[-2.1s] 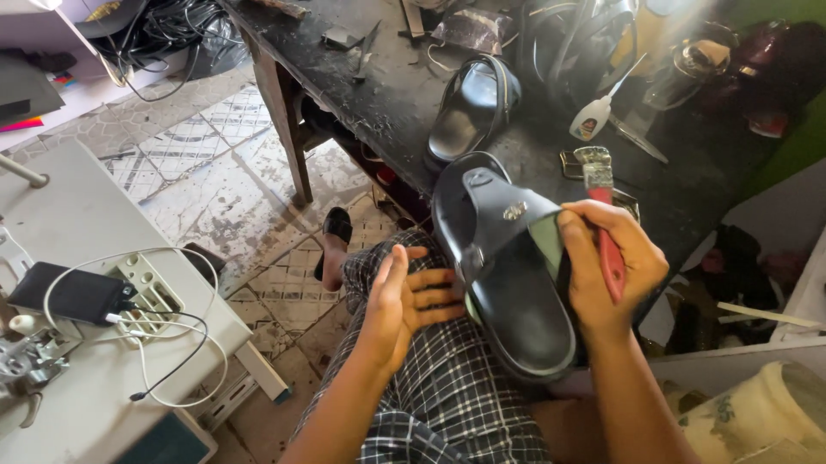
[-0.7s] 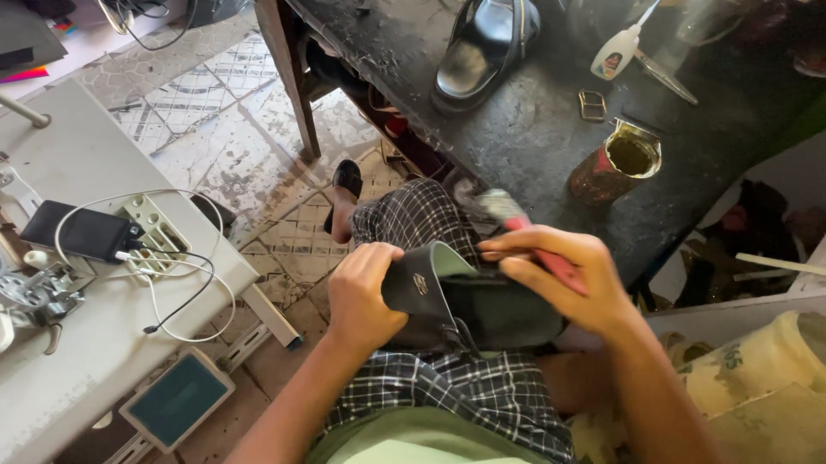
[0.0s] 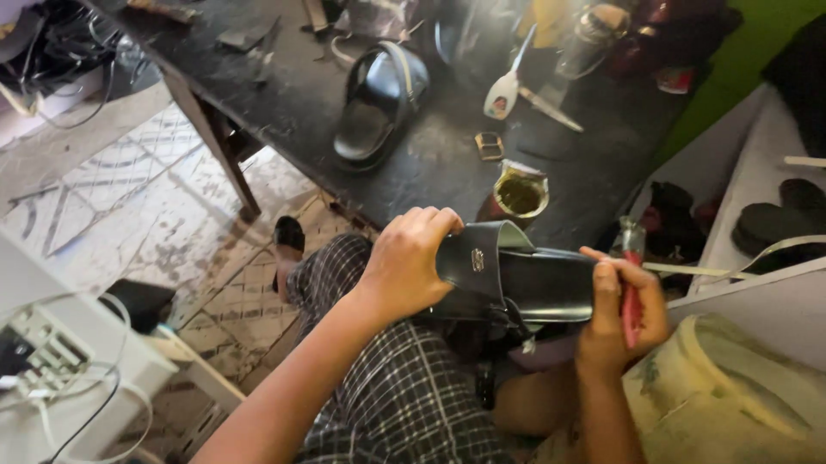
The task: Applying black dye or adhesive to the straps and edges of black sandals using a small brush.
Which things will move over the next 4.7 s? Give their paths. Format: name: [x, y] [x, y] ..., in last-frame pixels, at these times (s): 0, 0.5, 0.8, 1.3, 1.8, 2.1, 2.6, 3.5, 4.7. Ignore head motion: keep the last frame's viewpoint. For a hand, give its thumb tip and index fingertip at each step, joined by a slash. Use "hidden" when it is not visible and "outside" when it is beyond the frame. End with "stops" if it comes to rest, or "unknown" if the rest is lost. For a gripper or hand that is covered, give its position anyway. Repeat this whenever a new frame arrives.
black sandal with buckle strap: [497, 281] [501, 276] [496, 283] [488, 288] [510, 303] [517, 313] stops
red-handled brush: [631, 281] [634, 270] [634, 256] [617, 241] [685, 220] [679, 192] [636, 166] [580, 155] hidden
left hand: [452, 268]/[455, 231] [466, 243]/[496, 226] [474, 241]/[503, 228] [476, 243]/[482, 239] [490, 258]/[495, 254] [497, 280]/[503, 271] [494, 290]/[498, 279] stops
right hand: [603, 265]/[601, 268] [612, 257]/[610, 258] [610, 244]/[608, 242] [592, 233]/[591, 231] [669, 202]/[689, 202] [699, 182]/[661, 183] [646, 149]/[625, 154] [574, 147]/[577, 153] [726, 52]/[722, 73]

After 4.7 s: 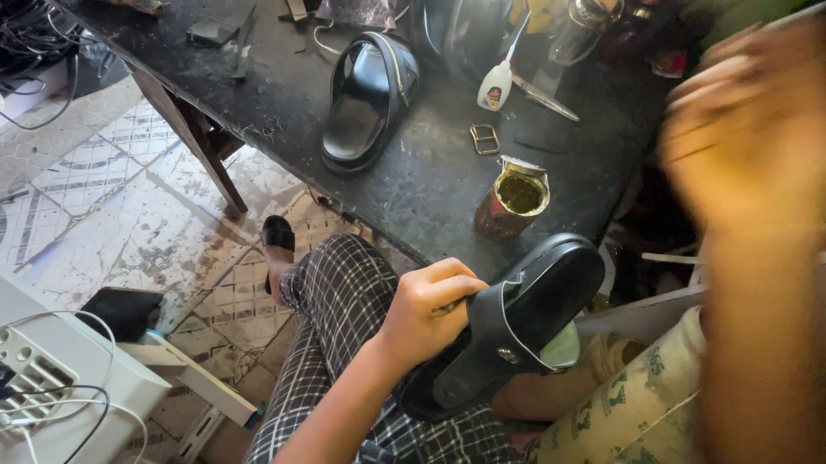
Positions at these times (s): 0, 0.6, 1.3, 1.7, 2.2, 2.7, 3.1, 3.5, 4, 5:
black sandal with buckle strap: [503, 329] [507, 338] [524, 342] [520, 357] [510, 364] [530, 292] [561, 301] [560, 308] [551, 303] [543, 299]
red-handled brush: hidden [692, 270] [616, 372] [594, 373] [586, 363] [615, 338] [658, 372] [656, 367] [633, 366] [614, 362]
left hand: [477, 300]/[486, 288] [478, 314]/[491, 297] [505, 332]/[502, 311] [493, 352]/[503, 323] [482, 341]/[504, 317] [492, 280]/[525, 253] [532, 299]/[551, 277] [520, 299]/[545, 281] [519, 291]/[538, 275] [501, 276]/[525, 266]
right hand: [717, 48]/[713, 71] [693, 256]/[695, 259] [593, 359]/[625, 351] [569, 343]/[596, 351] [566, 335]/[583, 342] [593, 319]/[618, 318] [637, 344]/[657, 344] [630, 344]/[650, 343] [614, 335]/[625, 328] [593, 337]/[602, 321]

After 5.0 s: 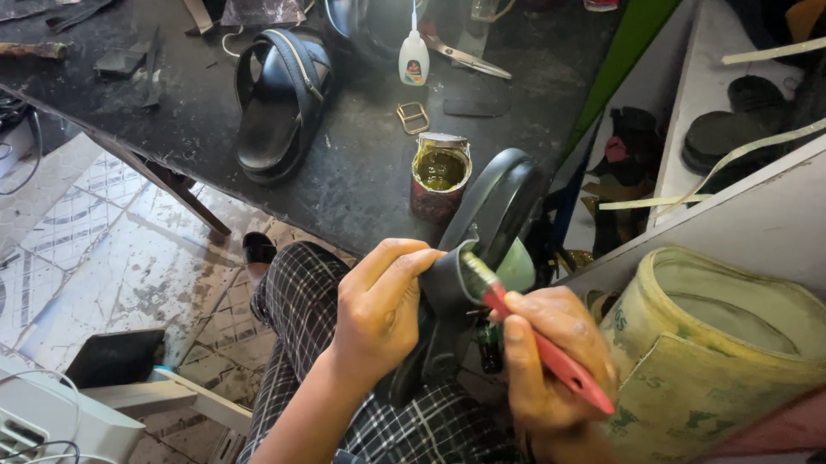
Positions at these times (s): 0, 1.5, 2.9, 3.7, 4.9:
red-handled brush: [536, 335] [551, 312] [537, 337] [552, 293] [552, 301]
left hand: [416, 264]/[434, 251] [429, 269]/[444, 254] [418, 263]/[434, 251] [431, 273]/[443, 258] [432, 275]/[445, 260]
right hand: [514, 311]/[518, 294] [516, 279]/[520, 277] [521, 301]/[521, 285] [515, 275]/[514, 273] [514, 285]/[513, 280]

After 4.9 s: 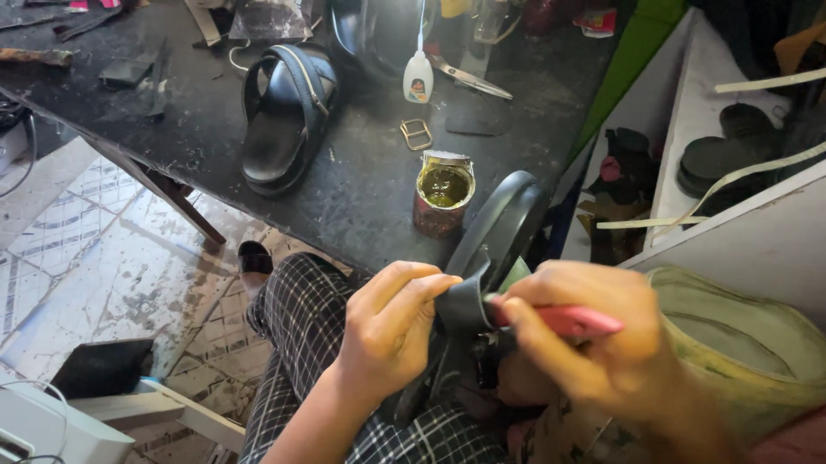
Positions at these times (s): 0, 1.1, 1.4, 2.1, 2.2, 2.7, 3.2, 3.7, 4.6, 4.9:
red-handled brush: [552, 317] [588, 301] [577, 307] [602, 322] [608, 319] [580, 334] [562, 366] [572, 374] [596, 348] [562, 344]
right hand: [515, 301]/[514, 295] [563, 276]/[560, 274] [544, 277]/[548, 275] [562, 292]/[555, 298] [575, 286]/[567, 288] [553, 300]/[558, 297] [528, 330]/[532, 328] [534, 329]/[540, 330] [559, 324]/[548, 310] [528, 313]/[531, 305]

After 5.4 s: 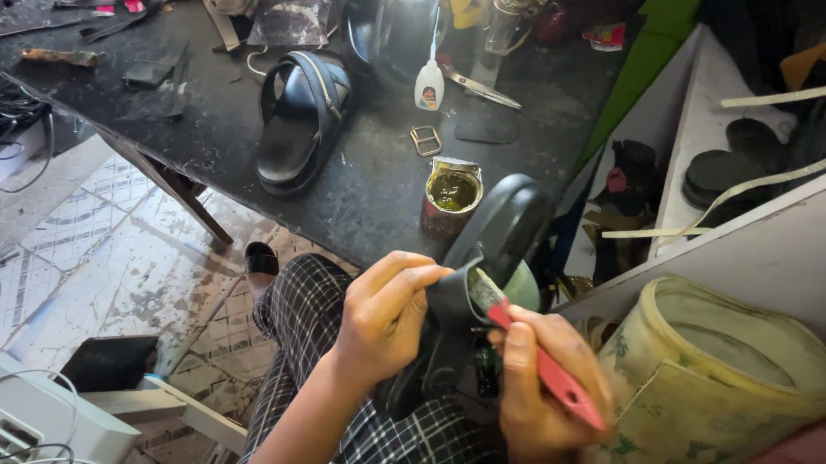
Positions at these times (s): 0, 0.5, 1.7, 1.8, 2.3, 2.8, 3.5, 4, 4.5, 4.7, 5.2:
black sandal with buckle strap: [462, 296] [455, 294] [441, 288] [436, 293] [252, 275] [188, 132] [184, 119] [168, 122] stops
red-handled brush: [536, 352] [517, 341] hidden hidden [548, 259] [553, 249] [540, 248] [541, 251] [528, 248] stops
black cross-strap sandal with zipper trim: [302, 122] [302, 122] [302, 122] [302, 122] [302, 122] [302, 122] [302, 122] [302, 122] [295, 110] [293, 114] [293, 166]
left hand: [426, 284]/[440, 271] [415, 273]/[429, 265] [381, 285]/[390, 270] [369, 295]/[375, 282] [152, 301]/[151, 281] [123, 115]/[129, 105] [135, 107]/[147, 74] [175, 82]/[176, 52] [334, 150]/[320, 130] [319, 144]/[318, 139] [306, 225]/[309, 212]
right hand: [517, 322]/[520, 309] [500, 319]/[501, 298] [750, 305]/[758, 278] [737, 317]/[746, 285] [526, 257]/[529, 234] [535, 246]/[544, 229] [527, 245]/[532, 236] [526, 248]/[529, 237] [512, 250]/[518, 229] stops

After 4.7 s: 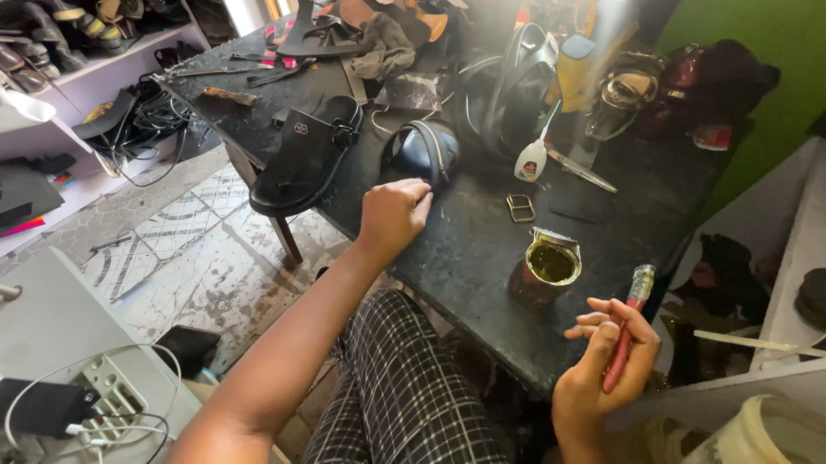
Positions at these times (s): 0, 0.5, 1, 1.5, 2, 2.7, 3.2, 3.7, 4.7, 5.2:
red-handled brush: [627, 329] [631, 331] [628, 333] [654, 280] [664, 270] [594, 233] [563, 245] [612, 226] hidden hidden
black cross-strap sandal with zipper trim: [416, 168] [414, 213] [412, 216] [412, 213] [401, 219] [401, 222] [410, 224] [410, 225] [413, 224] [427, 217]
left hand: [430, 195]/[429, 190] [411, 265]/[416, 254] [388, 282]/[424, 258] [400, 289]/[425, 258] [406, 291]/[418, 266] [393, 281]/[384, 274] [402, 297]/[363, 279] [404, 297]/[364, 283] [402, 300]/[363, 280] [381, 200]/[375, 186]
right hand: [610, 326]/[616, 305] [610, 326]/[620, 305] [617, 326]/[624, 309] [644, 275]/[626, 251] [663, 268]/[628, 241] [599, 220]/[591, 229] [555, 241]/[561, 244] [628, 198]/[622, 209] [766, 177]/[755, 185] unknown

